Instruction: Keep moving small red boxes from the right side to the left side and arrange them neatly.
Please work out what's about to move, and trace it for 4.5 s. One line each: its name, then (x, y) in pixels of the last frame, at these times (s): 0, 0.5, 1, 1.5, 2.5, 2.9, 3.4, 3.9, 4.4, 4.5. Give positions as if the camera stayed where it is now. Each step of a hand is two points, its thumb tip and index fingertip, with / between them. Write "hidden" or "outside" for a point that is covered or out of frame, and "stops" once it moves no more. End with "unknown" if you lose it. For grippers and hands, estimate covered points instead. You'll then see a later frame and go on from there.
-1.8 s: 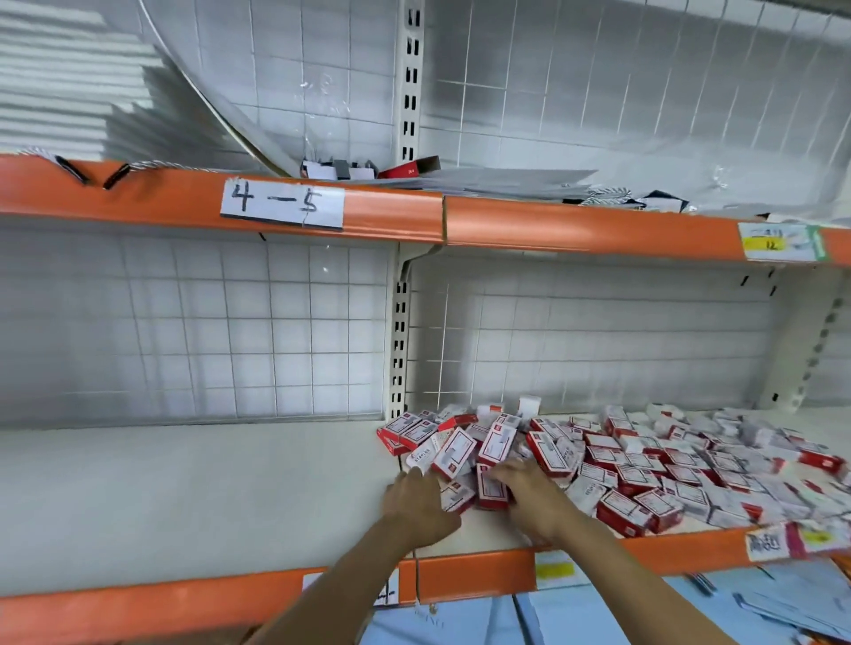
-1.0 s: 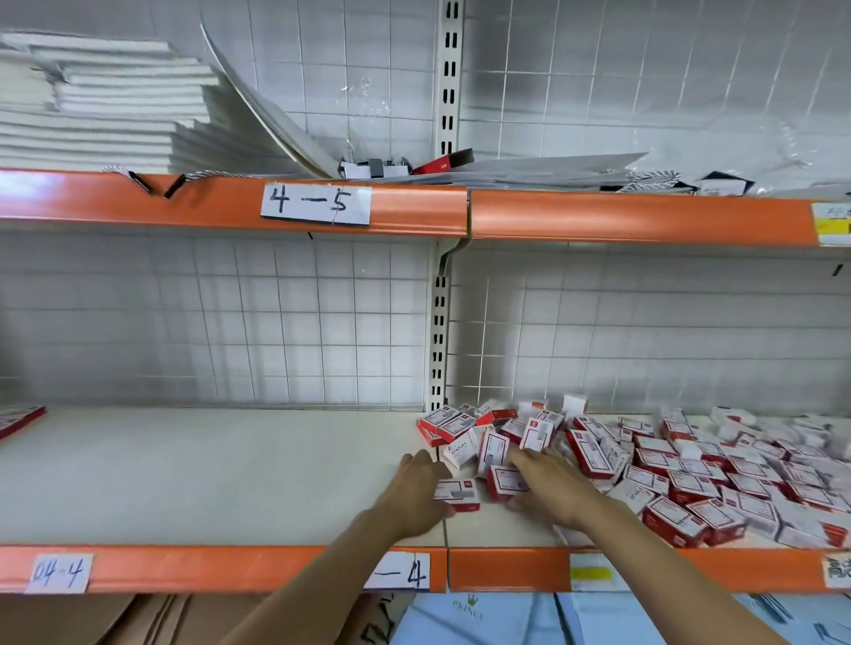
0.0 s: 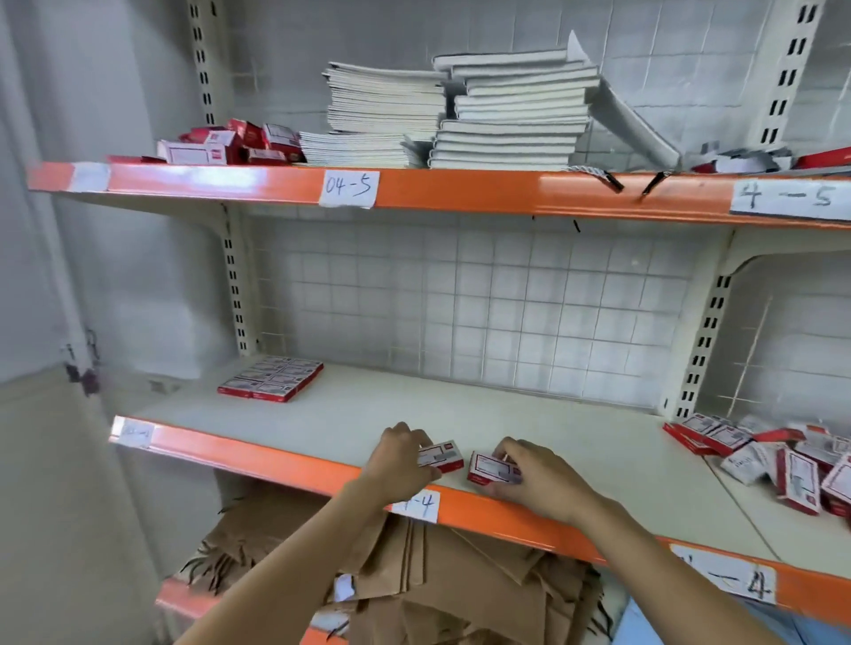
small red and white staple box: (440, 457) (331, 433) (256, 421) (224, 402) (226, 394) stops
small red and white staple box: (493, 471) (380, 439) (306, 421) (263, 406) (262, 401) stops
left hand: (440, 462)/(429, 436) (324, 437)/(318, 422) (254, 426)/(250, 407) (219, 409)/(218, 387) (280, 394)/(289, 393) (383, 435)/(389, 436) (577, 506)/(584, 490) (696, 496)/(686, 488) (684, 429)/(681, 425) (687, 427)/(682, 422)
right hand: (481, 484)/(489, 455) (364, 447)/(375, 427) (307, 424)/(306, 409) (262, 407)/(266, 393) (320, 415)/(315, 405) (435, 455)/(428, 438) (658, 540)/(645, 519) (760, 533)/(750, 512) (747, 444)/(729, 426) (748, 437)/(726, 419)

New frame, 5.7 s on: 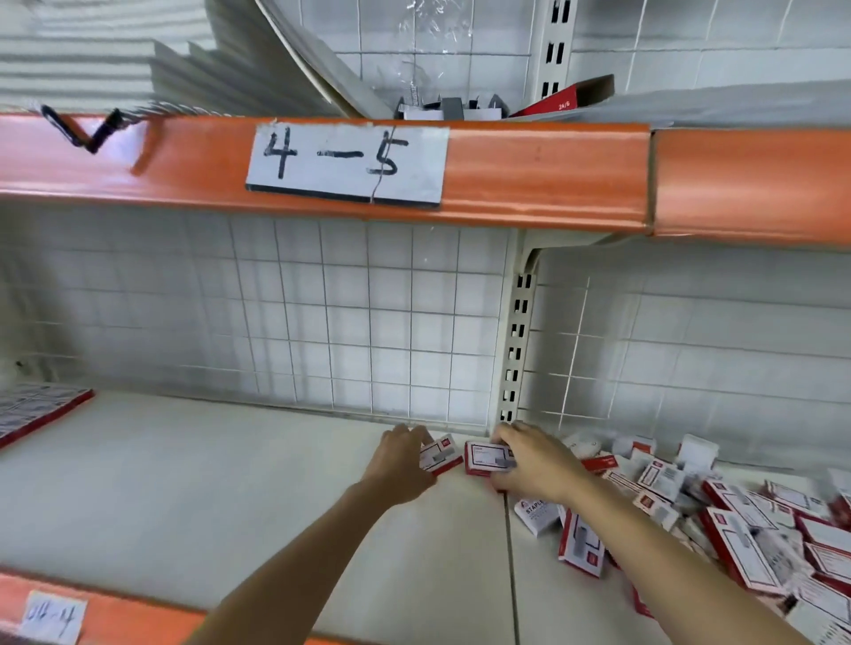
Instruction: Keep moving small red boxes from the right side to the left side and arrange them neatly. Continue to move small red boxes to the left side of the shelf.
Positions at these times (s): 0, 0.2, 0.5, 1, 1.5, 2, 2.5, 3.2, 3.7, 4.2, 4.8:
small red and white staple box: (439, 455) (400, 466) (298, 487) (33, 520) outside outside outside (42, 385) (37, 384) (21, 383) (21, 383)
small red and white staple box: (489, 457) (451, 462) (350, 480) (117, 519) (5, 513) outside (33, 412) (69, 388) (65, 386) stops
left hand: (433, 469)/(426, 435) (393, 481)/(385, 445) (288, 502)/(286, 463) (11, 539)/(25, 495) outside outside outside (32, 392)/(55, 370) (23, 389)/(50, 366) (47, 398)/(64, 393) (170, 477)/(190, 475)
right hand: (482, 473)/(487, 443) (440, 476)/(448, 453) (342, 496)/(355, 470) (84, 539)/(123, 509) outside/(23, 496) outside/(10, 441) (17, 415)/(51, 394) (59, 393)/(96, 375) (68, 387)/(95, 368) (89, 415)/(105, 398) (215, 508)/(234, 479)

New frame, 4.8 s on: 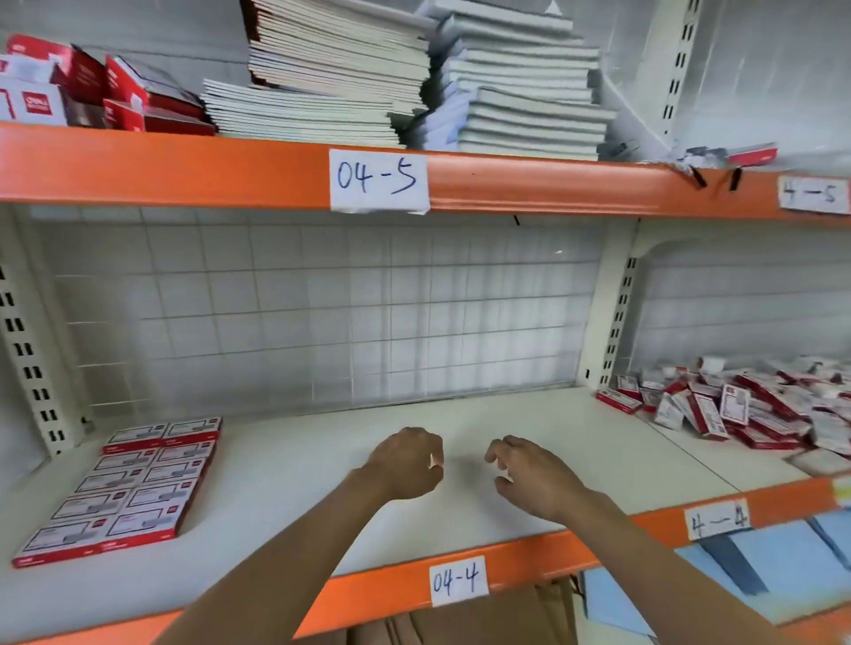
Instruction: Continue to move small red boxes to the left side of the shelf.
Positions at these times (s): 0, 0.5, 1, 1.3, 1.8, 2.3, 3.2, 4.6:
small red and white staple box: (618, 400) (618, 400) (618, 400) (618, 400) (622, 402) (619, 424) (555, 464) (247, 493)
small red and white staple box: (707, 415) (707, 415) (707, 415) (707, 415) (701, 414) (685, 432) (585, 451) (311, 473)
left hand: (444, 458)/(445, 456) (611, 480)/(605, 473) (644, 427)/(638, 424) (613, 402)/(606, 387) (632, 404)/(620, 397) (625, 434)/(604, 409) (542, 476)/(529, 447) (237, 506)/(230, 474)
right hand: (500, 468)/(487, 447) (682, 502)/(667, 484) (717, 445)/(709, 429) (709, 412)/(715, 415) (700, 411)/(680, 386) (690, 436)/(670, 411) (586, 465)/(562, 432) (303, 485)/(302, 458)

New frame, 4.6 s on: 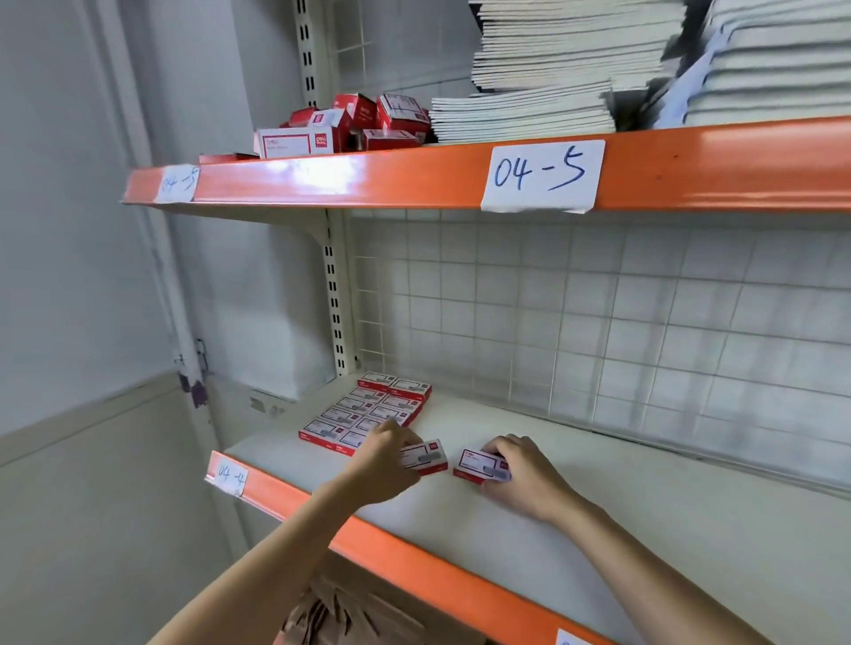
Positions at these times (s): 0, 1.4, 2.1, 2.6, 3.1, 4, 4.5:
small red and white staple box: (423, 457) (365, 393) stops
small red and white staple box: (481, 467) (402, 402) stops
left hand: (416, 465)/(419, 436) (363, 397)/(369, 376) (380, 395)/(389, 389) (497, 465)/(499, 460) outside outside outside
right hand: (470, 474)/(478, 449) (391, 404)/(404, 379) (412, 407)/(411, 390) (555, 496)/(546, 473) outside outside outside

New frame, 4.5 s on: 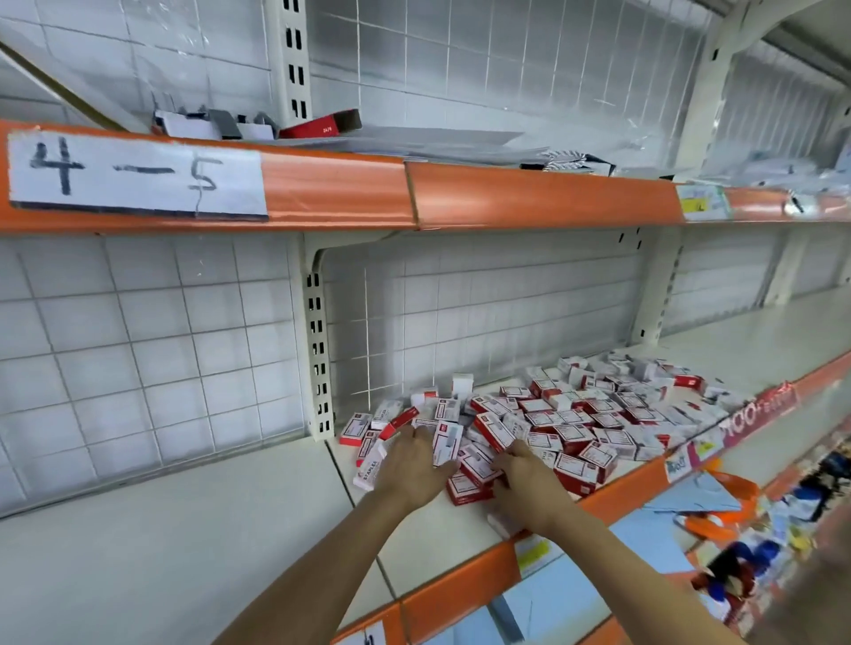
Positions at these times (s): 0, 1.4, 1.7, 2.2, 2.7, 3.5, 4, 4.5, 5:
small red and white staple box: (447, 443) (279, 572) outside outside outside outside outside outside outside
small red and white staple box: (479, 464) (344, 535) (214, 601) outside outside outside outside outside outside
left hand: (455, 456)/(429, 437) (276, 598)/(270, 537) outside/(115, 617) outside outside outside outside outside outside
right hand: (501, 476)/(493, 464) (338, 554)/(319, 513) (199, 622)/(176, 578) outside outside outside outside outside outside

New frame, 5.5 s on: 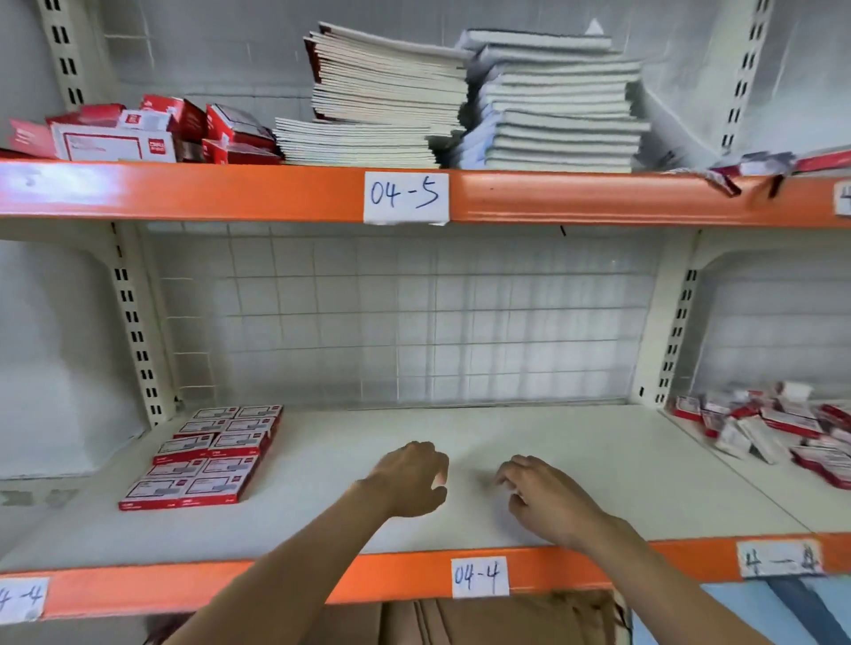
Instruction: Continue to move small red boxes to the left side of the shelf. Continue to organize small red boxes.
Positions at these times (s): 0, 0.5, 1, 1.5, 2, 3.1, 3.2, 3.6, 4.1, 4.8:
small red and white staple box: hidden hidden (822, 452) (822, 452) (817, 455) (705, 483) (683, 485) (545, 505) (368, 548) (191, 505)
small red and white staple box: hidden outside outside outside (845, 480) (754, 475) (732, 479) (603, 496) (432, 516) (273, 479)
left hand: (454, 479)/(452, 470) (679, 523)/(671, 518) (787, 494)/(779, 487) (804, 451)/(805, 438) (804, 464)/(796, 436) (711, 499)/(684, 470) (684, 503)/(658, 472) (545, 526)/(521, 485) (380, 566)/(351, 527) (199, 518)/(176, 485)
right hand: (520, 486)/(497, 467) (772, 562)/(745, 538) outside/(848, 509) outside/(843, 451) (840, 488)/(821, 450) (744, 485)/(729, 454) (716, 489)/(703, 460) (590, 507)/(585, 478) (421, 536)/(427, 504) (260, 494)/(274, 468)

